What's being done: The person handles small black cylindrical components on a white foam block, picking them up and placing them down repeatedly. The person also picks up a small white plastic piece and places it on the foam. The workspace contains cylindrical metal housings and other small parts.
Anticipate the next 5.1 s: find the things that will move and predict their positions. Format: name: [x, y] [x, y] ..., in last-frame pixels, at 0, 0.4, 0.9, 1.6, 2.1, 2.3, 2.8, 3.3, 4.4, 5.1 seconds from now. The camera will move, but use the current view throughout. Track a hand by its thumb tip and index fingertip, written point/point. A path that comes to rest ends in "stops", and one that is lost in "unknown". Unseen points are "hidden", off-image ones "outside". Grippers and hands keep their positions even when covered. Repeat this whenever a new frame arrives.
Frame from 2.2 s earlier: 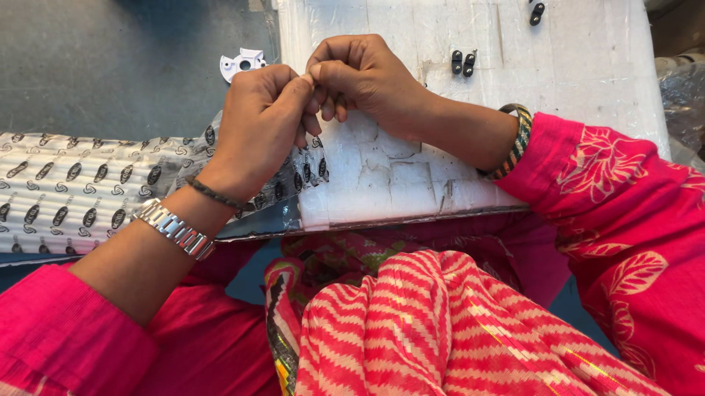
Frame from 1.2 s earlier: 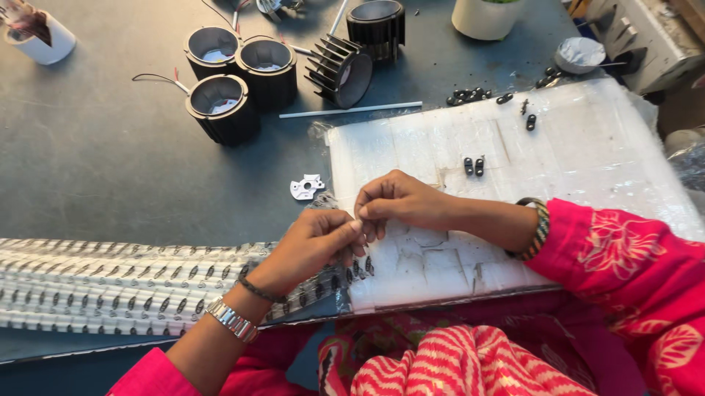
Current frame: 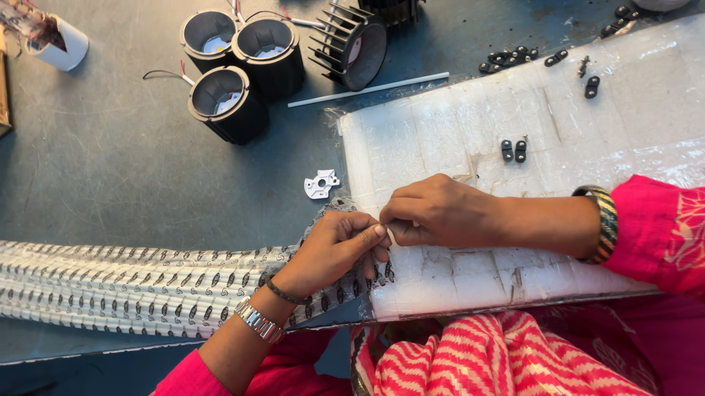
left hand: [382, 228]/[387, 247] [378, 229]/[379, 247] [372, 224]/[365, 252] [375, 221]/[362, 252] [374, 223]/[363, 251] [378, 221]/[367, 250] [372, 224]/[362, 253] [371, 226]/[366, 253] stops
right hand: [394, 231]/[389, 222] [387, 225]/[379, 220] [391, 231]/[381, 220] [389, 233]/[394, 223] [391, 230]/[385, 218] [388, 235]/[387, 223] [391, 214]/[394, 206] [391, 217]/[391, 211] [385, 225]/[382, 219] [388, 223]/[382, 219]

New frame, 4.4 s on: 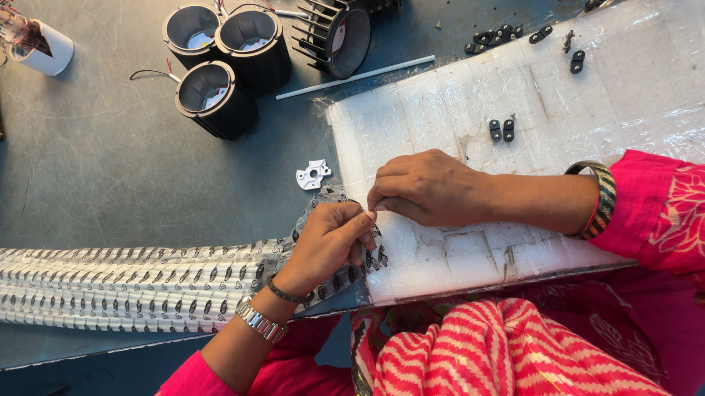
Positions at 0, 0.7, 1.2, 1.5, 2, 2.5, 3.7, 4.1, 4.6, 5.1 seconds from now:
left hand: [370, 212]/[368, 239] [367, 210]/[367, 238] [370, 210]/[366, 241] [374, 216]/[364, 244] [375, 217]/[364, 245] [389, 228]/[368, 242] stops
right hand: [381, 211]/[378, 205] [384, 209]/[378, 206] [386, 211]/[384, 206] [388, 207]/[385, 205] [386, 209]/[388, 206] [402, 208]/[390, 211] [397, 228]/[389, 219] stops

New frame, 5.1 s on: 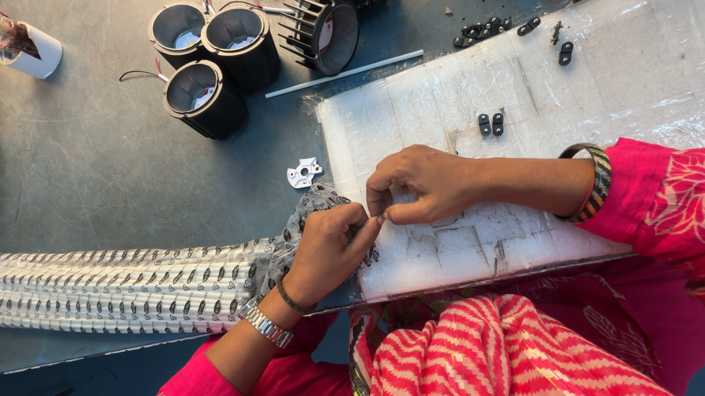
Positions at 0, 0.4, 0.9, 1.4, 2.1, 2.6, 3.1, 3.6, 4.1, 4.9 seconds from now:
left hand: [379, 222]/[359, 235] [380, 221]/[360, 234] [381, 219]/[360, 236] [410, 253]/[391, 235] [439, 305]/[427, 212] [432, 304]/[427, 219] [430, 304]/[426, 223] [429, 301]/[426, 225] [420, 297]/[430, 234] [428, 301]/[431, 234]
right hand: [393, 218]/[382, 213] [390, 219]/[381, 214] [385, 215]/[380, 214] [383, 181]/[424, 179] [394, 115]/[427, 144] [390, 155]/[413, 169] [404, 215]/[392, 202] [405, 211]/[398, 206] stops

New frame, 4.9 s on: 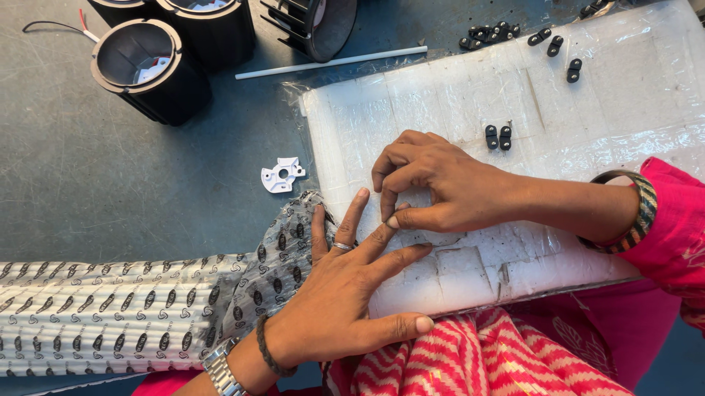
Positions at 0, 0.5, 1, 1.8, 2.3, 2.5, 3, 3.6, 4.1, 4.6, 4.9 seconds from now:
left hand: [427, 333]/[422, 253] [423, 336]/[436, 246] [418, 340]/[441, 258] [428, 339]/[439, 278] [431, 330]/[439, 281] [437, 329]/[443, 281] [440, 327]/[444, 280] [440, 330]/[442, 283] [441, 330]/[444, 282] [432, 321]/[432, 274] [438, 322]/[441, 261]
right hand: [399, 226]/[396, 220] [394, 215]/[373, 196] [403, 247]/[378, 222] [400, 242]/[394, 227] [401, 222]/[393, 203] [401, 222]/[395, 203] [401, 222]/[397, 206] [401, 226]/[395, 207] [401, 227]/[393, 212] [412, 230]/[389, 199] [408, 238]/[393, 217]

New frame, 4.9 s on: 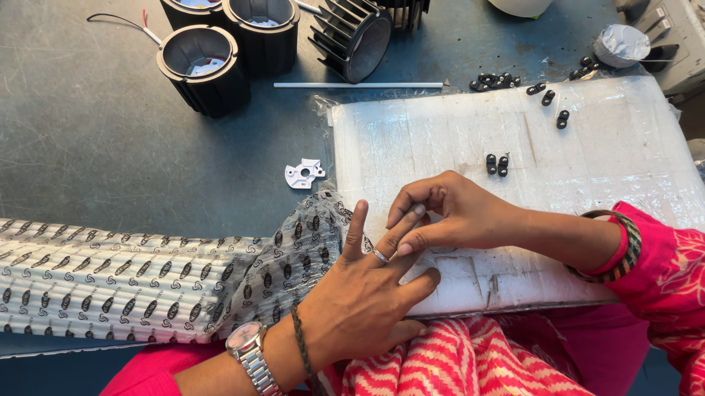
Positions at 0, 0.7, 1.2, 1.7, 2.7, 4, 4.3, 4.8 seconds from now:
left hand: [424, 334]/[431, 277] [423, 339]/[445, 273] [422, 341]/[439, 282] [414, 344]/[437, 297] [425, 348]/[438, 303] [423, 345]/[434, 298] stops
right hand: [404, 251]/[391, 231] [403, 257]/[394, 242] [406, 254]/[385, 234] [411, 248]/[391, 238] [407, 240]/[402, 239] [406, 239]/[397, 234] stops

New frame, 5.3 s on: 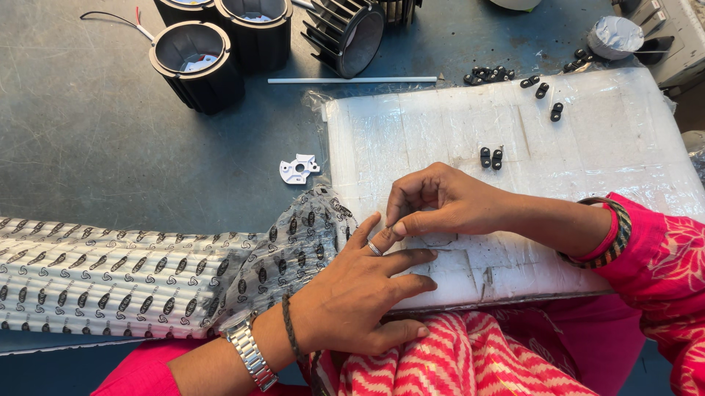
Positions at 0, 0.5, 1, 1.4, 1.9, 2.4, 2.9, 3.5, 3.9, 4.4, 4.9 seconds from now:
left hand: [418, 337]/[428, 292] [412, 332]/[427, 289] [407, 322]/[431, 279] [400, 326]/[439, 272] [400, 331]/[440, 270] [408, 342]/[439, 269] [406, 343]/[437, 272] [419, 346]/[437, 273] [421, 344]/[439, 274] [420, 340]/[442, 274] [419, 339]/[444, 273]
right hand: [399, 230]/[394, 230] [398, 230]/[395, 229] [390, 223]/[395, 226] [397, 182]/[385, 191] [390, 183]/[391, 194] [386, 198]/[379, 204] [391, 241]/[379, 227] [395, 237]/[385, 232] stops

